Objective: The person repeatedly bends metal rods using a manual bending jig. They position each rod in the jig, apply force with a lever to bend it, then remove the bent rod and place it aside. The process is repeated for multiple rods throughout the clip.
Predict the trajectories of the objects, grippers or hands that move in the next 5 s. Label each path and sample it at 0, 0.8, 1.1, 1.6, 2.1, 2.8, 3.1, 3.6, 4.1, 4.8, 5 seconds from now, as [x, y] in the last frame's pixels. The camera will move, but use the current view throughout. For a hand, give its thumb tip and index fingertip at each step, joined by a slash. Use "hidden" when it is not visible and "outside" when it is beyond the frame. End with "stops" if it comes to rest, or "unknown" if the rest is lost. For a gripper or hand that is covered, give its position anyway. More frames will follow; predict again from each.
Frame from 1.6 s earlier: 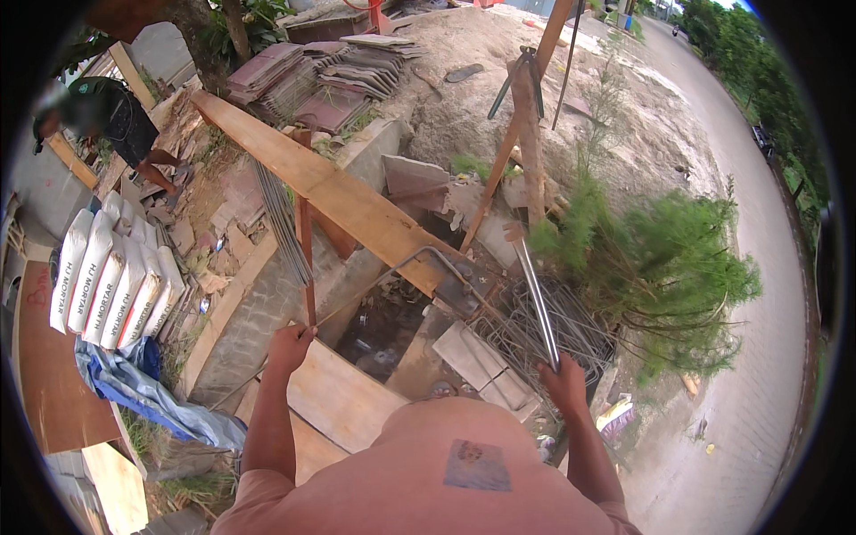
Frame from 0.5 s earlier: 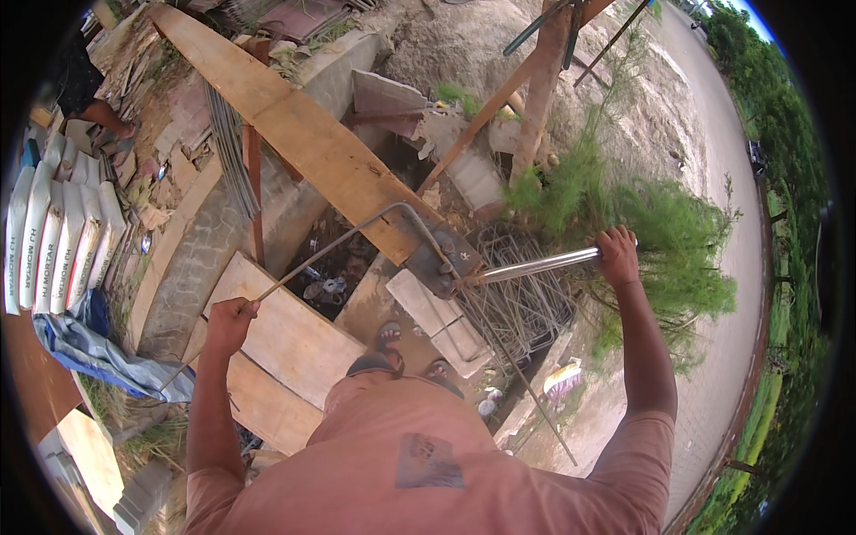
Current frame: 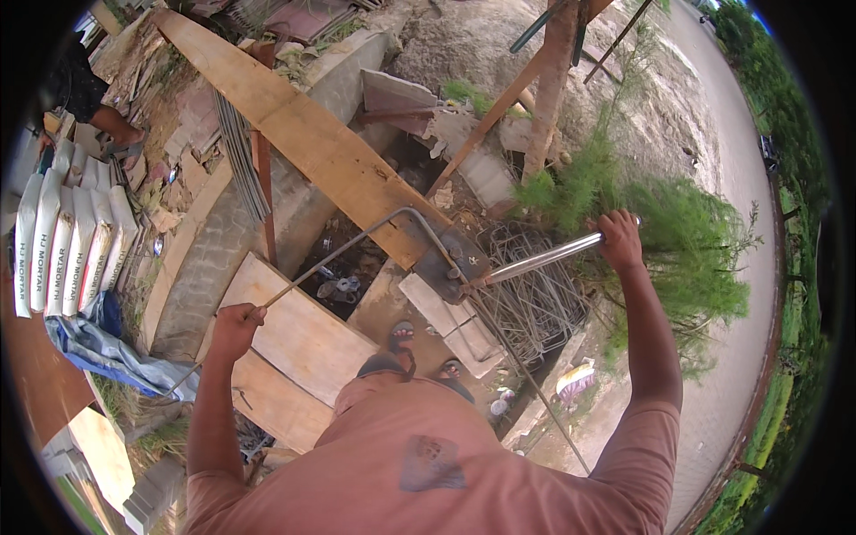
bent steel rebar rod: [415, 214] [418, 215] [414, 211] [419, 236] [408, 180] [412, 188] [449, 178] [434, 199] [432, 212] [433, 206] [441, 207]
chrome rebar bending lever: [546, 257] [544, 240] [530, 213] [524, 219] [509, 301] [507, 306] [514, 322] [502, 330] [515, 324] [508, 335] [521, 331]
left hand: [263, 310]/[256, 324] [285, 302]/[270, 288] [518, 380]/[517, 373] [502, 412]/[506, 423] [336, 398]/[328, 396] [339, 410]/[328, 415] [327, 390]/[318, 390] [309, 373]/[300, 377] [313, 372]/[307, 387] [310, 357]/[303, 360] [277, 326]/[273, 325]
right hand: [594, 226]/[604, 229] [589, 224]/[594, 225] [576, 208]/[578, 205] [576, 225]/[579, 222] [541, 339]/[552, 334] [538, 355]/[549, 357] [537, 378]/[548, 382] [515, 401]/[525, 409] [534, 396]/[546, 408] [525, 401]/[539, 411] [534, 401]/[546, 411]

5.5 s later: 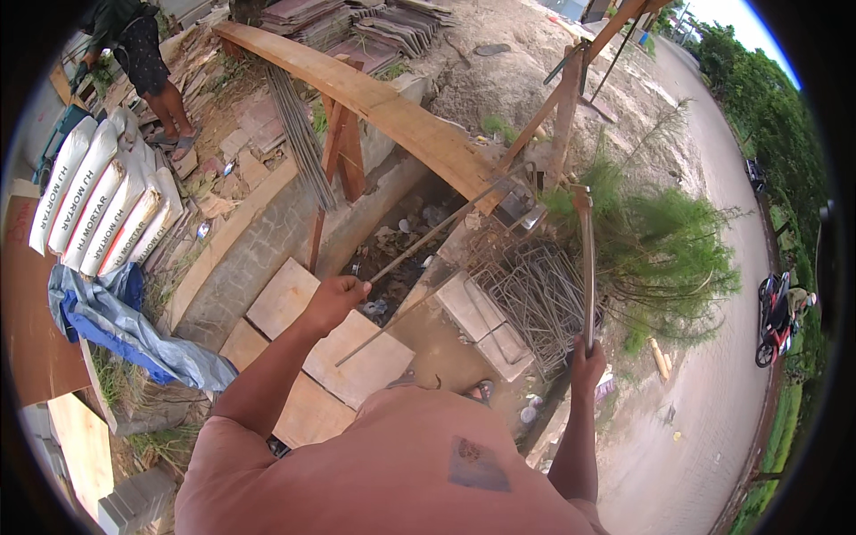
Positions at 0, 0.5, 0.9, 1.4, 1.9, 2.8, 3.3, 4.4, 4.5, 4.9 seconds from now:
bent steel rebar rod: [530, 167] [618, 14] outside [579, 18] [540, 8] [401, 123] [401, 114] [393, 102] stops
chrome rebar bending lever: [588, 267] [580, 233] [661, 332] [589, 255] [567, 220] [579, 209] [562, 201] [590, 256] [591, 251] [587, 233]
left hand: [371, 283]/[361, 300] [542, 246]/[546, 253] [584, 34]/outside [583, 14]/[553, 22] [545, 7]/[515, 16] [391, 125]/[375, 125] [405, 135]/[387, 122] [395, 121]/[375, 102] stops
right hand: [578, 339]/[581, 352] [503, 318]/[506, 314] [566, 358]/[565, 364] [534, 290]/[533, 296] [538, 261]/[534, 267] [568, 273]/[576, 279] [549, 265]/[557, 271] [621, 245]/[628, 246] [615, 236]/[624, 236] [607, 210]/[616, 209]

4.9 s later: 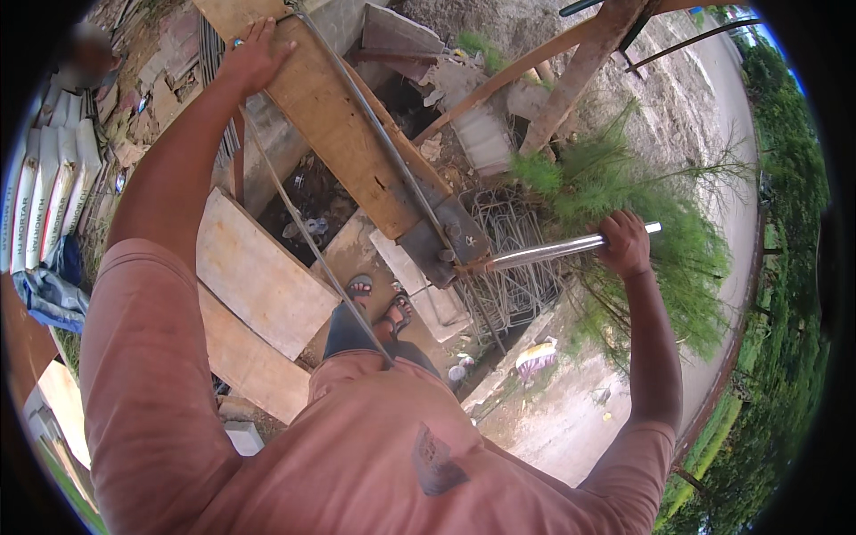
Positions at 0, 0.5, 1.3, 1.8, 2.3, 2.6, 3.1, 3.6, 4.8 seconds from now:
bent steel rebar rod: [293, 13] [298, 11] [307, 8] [314, 3] [303, 16] [298, 18] [302, 17] [296, 12] [298, 23]
chrome rebar bending lever: [555, 250] [549, 252] [532, 291] [461, 333] [477, 336] [448, 310] [291, 290] [323, 225] [512, 197]
right hand: [595, 228]/[609, 234] [592, 231]/[602, 235] [594, 333]/[596, 334] [459, 424]/[461, 435] [473, 398]/[479, 414] [459, 373]/[471, 389] [363, 354]/[374, 344] [397, 334]/[408, 332] [472, 287]/[470, 295]

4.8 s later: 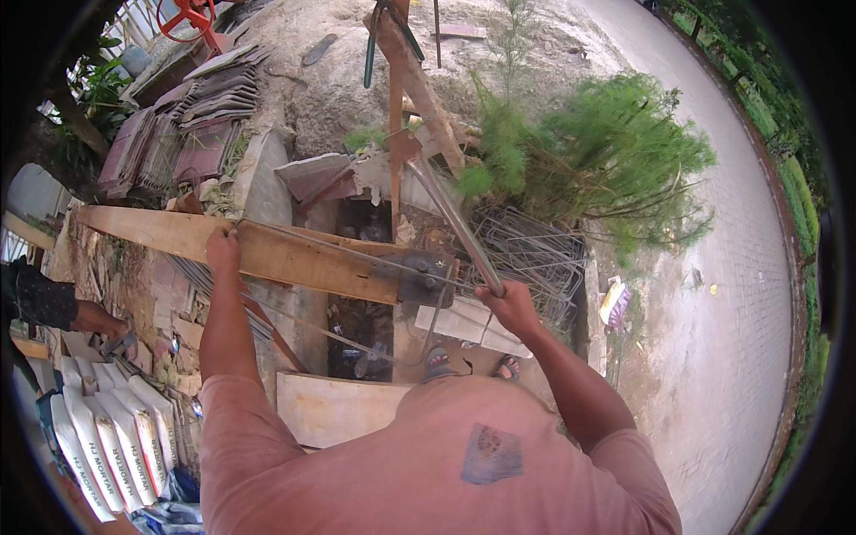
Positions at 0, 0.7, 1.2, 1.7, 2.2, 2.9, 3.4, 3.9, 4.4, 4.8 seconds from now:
bent steel rebar rod: [243, 222] [242, 217] [241, 219] [240, 220] [250, 225] [231, 222] [240, 216] [244, 217] [232, 238] [232, 238]
chrome rebar bending lever: [452, 217] [456, 221] [545, 262] [529, 233] [518, 229] [495, 244] [493, 339] [490, 336] [496, 313] [493, 330]
left hand: [234, 232]/[227, 234] [238, 233]/[228, 229] [258, 232]/[233, 226] [252, 236]/[227, 227] [251, 233]/[225, 230] [240, 242]/[219, 226] [242, 235]/[221, 223] [245, 236]/[222, 222] [543, 362]/[542, 354] [532, 382]/[532, 374]
right hand: [479, 292]/[486, 299] [477, 291]/[489, 302] [600, 259]/[606, 258] [558, 172]/[566, 169] [532, 165]/[542, 159] [554, 193]/[556, 191] [555, 388]/[567, 386] [539, 379]/[560, 382] [559, 366]/[571, 369] [557, 394]/[563, 397]

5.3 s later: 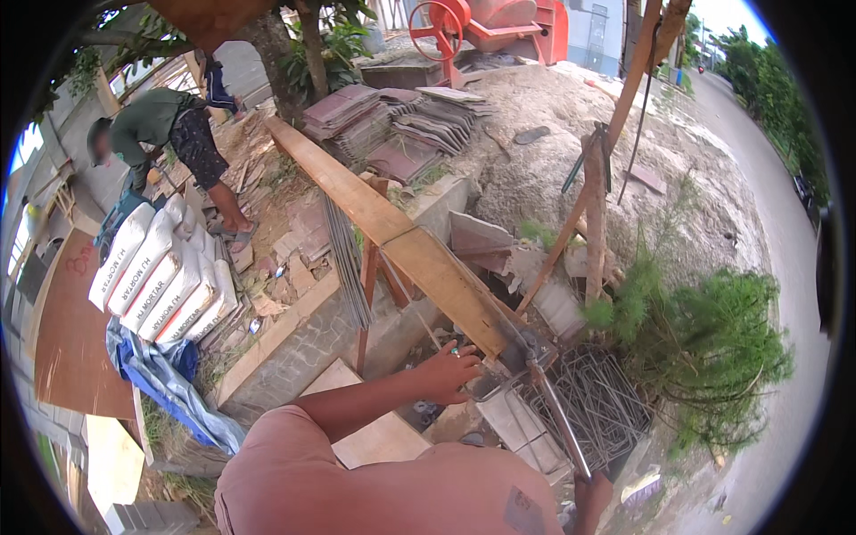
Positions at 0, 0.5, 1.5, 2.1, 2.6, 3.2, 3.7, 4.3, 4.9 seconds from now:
bent steel rebar rod: [397, 237] [391, 334] [489, 324] [506, 334] [505, 340] [502, 335] [504, 333] [506, 331] [511, 329]
chrome rebar bending lever: [558, 415] [614, 374] [596, 403] [579, 438] [583, 440] [591, 436] [581, 415] [582, 413] [610, 358]
left hand: [469, 394]/[477, 376] [489, 353]/[478, 343] [465, 319]/[452, 328] [468, 327]/[458, 344] [468, 327]/[457, 347] [468, 326]/[456, 348] [471, 326]/[458, 348] stops
right hand: [577, 474]/[589, 481] [622, 433]/[630, 440] [604, 461]/[610, 468] [606, 480]/[622, 484] [600, 491]/[612, 497] [617, 482]/[630, 488] [605, 467]/[609, 485] [615, 458]/[626, 466] [671, 376]/[689, 371]

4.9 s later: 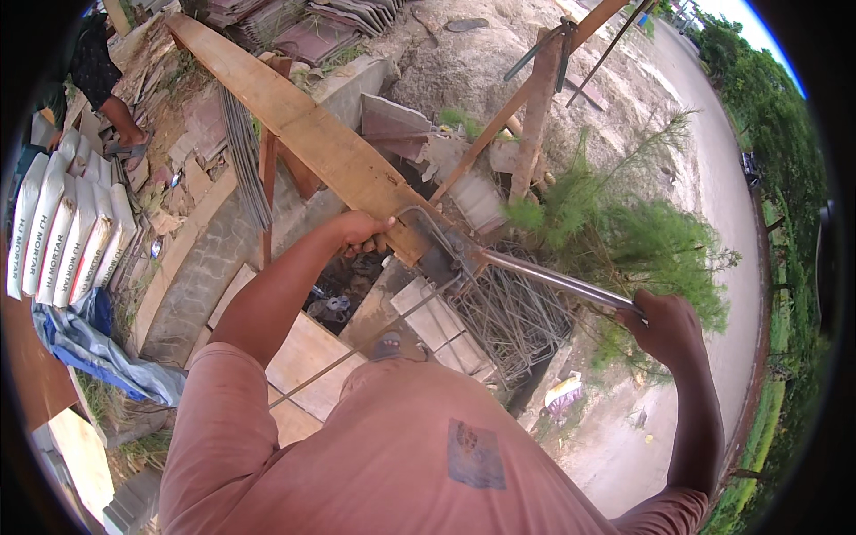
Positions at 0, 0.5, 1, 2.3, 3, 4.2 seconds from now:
chrome rebar bending lever: [555, 280] [554, 295] [552, 277] [515, 321] [540, 291] [525, 260]
right hand: [623, 316]/[642, 316] [632, 346]/[645, 340] [618, 321]/[630, 315] [544, 371]/[556, 375] [552, 327]/[559, 323] [537, 265]/[541, 257]

